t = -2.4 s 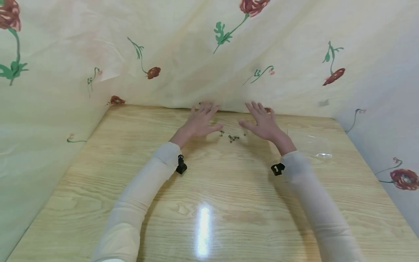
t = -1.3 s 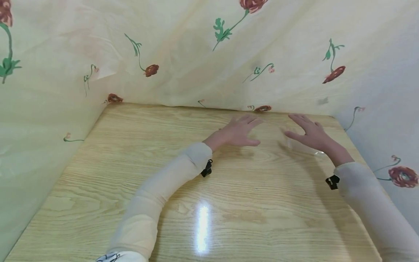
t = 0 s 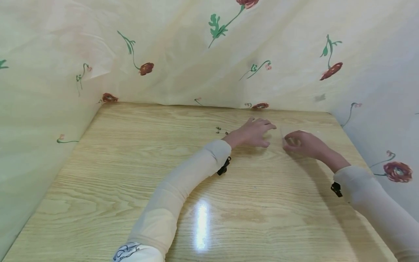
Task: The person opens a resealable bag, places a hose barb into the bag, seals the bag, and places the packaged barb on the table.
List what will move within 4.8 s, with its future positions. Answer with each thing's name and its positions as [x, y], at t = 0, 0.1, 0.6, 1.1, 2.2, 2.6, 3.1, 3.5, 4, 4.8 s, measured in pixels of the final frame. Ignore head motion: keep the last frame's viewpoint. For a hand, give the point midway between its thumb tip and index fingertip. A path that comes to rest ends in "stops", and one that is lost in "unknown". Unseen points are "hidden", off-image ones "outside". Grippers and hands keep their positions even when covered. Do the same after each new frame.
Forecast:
clear resealable plastic bag: [302, 140] [301, 140] [296, 142] [290, 143] [281, 138] [281, 135] [277, 129] [274, 124] [271, 118] [250, 114]
left hand: [280, 135] [280, 136] [280, 139] [278, 141] [275, 142] [276, 139] [276, 129] [273, 120] [270, 114] [253, 106]
right hand: [291, 142] [290, 143] [286, 148] [285, 149] [284, 146] [284, 143] [288, 132] [291, 125] [287, 119] [270, 119]

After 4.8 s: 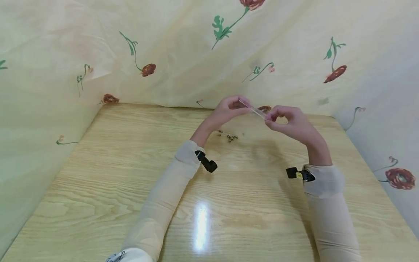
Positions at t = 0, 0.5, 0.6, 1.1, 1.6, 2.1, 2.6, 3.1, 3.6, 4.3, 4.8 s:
clear resealable plastic bag: [255, 116] [244, 127] [243, 129] [242, 133] [239, 134] [238, 134] [236, 134] [234, 131] [236, 126] stops
left hand: [257, 108] [253, 118] [253, 120] [254, 125] [253, 126] [252, 127] [250, 127] [249, 119] [250, 112] [253, 116] [251, 120]
right hand: [273, 122] [264, 123] [262, 124] [260, 127] [258, 129] [256, 130] [254, 129] [254, 127] [255, 124] [255, 122] [251, 125]

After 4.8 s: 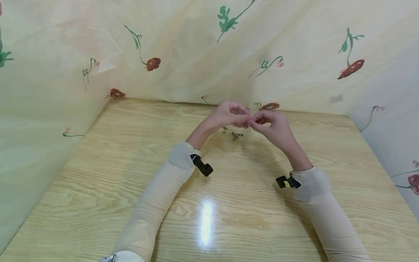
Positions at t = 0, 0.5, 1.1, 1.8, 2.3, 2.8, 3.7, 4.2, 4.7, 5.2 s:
clear resealable plastic bag: [240, 124] [241, 124] [242, 123] [243, 124] [242, 124] [245, 125] [246, 123] [248, 123] stops
left hand: [257, 116] [257, 117] [257, 117] [257, 117] [255, 117] [256, 119] [258, 118] [255, 116] [251, 113] [248, 111]
right hand: [256, 123] [255, 123] [256, 123] [256, 124] [256, 122] [256, 124] [260, 118] [263, 117] [268, 116] [270, 118]

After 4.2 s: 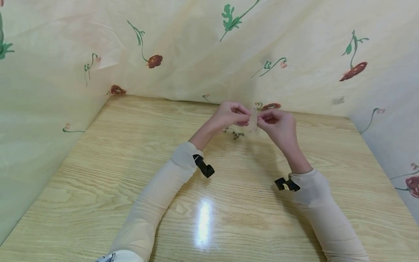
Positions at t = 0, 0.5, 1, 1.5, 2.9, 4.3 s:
clear resealable plastic bag: [249, 123] [249, 121] [250, 121] [250, 122] [253, 117] [258, 122]
right hand: [265, 118] [270, 117] [272, 119] [270, 118] [274, 113] [258, 118]

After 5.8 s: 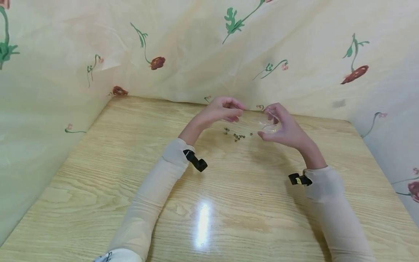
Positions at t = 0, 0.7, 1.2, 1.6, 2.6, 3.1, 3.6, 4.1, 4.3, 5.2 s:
clear resealable plastic bag: [268, 127] [266, 132] [264, 134] [264, 134] [266, 134] [267, 134] [267, 134] stops
left hand: [250, 111] [243, 113] [244, 119] [246, 124] [235, 134] stops
right hand: [269, 124] [267, 129] stops

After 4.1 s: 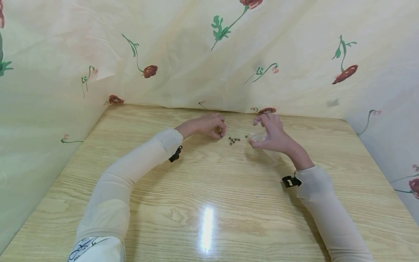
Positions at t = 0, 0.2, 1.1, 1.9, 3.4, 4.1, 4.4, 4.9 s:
small metal hose barb: [221, 136] [222, 137] [223, 136] [231, 126] [254, 127] [258, 129] [264, 158] [264, 158]
left hand: [227, 137] [227, 138] [228, 137] [237, 126] [260, 126] [262, 129] [261, 125] [256, 122]

